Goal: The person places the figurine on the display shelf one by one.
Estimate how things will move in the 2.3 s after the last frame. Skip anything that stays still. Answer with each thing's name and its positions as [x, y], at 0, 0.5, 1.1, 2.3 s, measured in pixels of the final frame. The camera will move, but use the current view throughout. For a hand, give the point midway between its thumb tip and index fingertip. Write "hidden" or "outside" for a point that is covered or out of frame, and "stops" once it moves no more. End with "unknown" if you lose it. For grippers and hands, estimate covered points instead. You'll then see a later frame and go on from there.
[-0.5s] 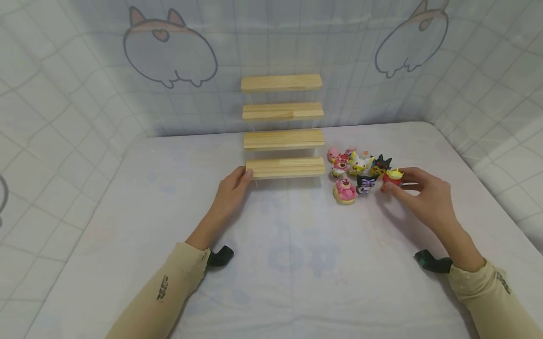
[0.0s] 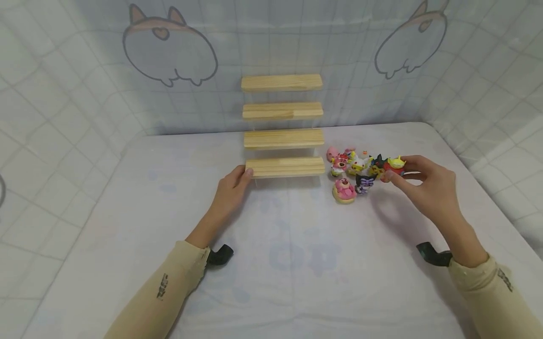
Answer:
yellow-green headed figurine in red outfit: [394, 168] [371, 157] [343, 144] [295, 115]
right hand: [388, 169] [365, 158] [335, 144] [284, 112]

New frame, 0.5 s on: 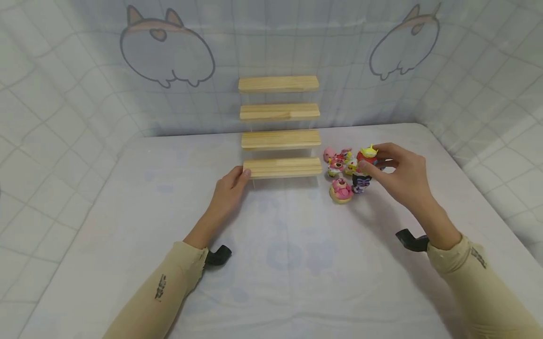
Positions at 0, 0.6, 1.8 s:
yellow-green headed figurine in red outfit: [367, 157] [340, 144] [292, 115]
right hand: [361, 158] [332, 144] [281, 113]

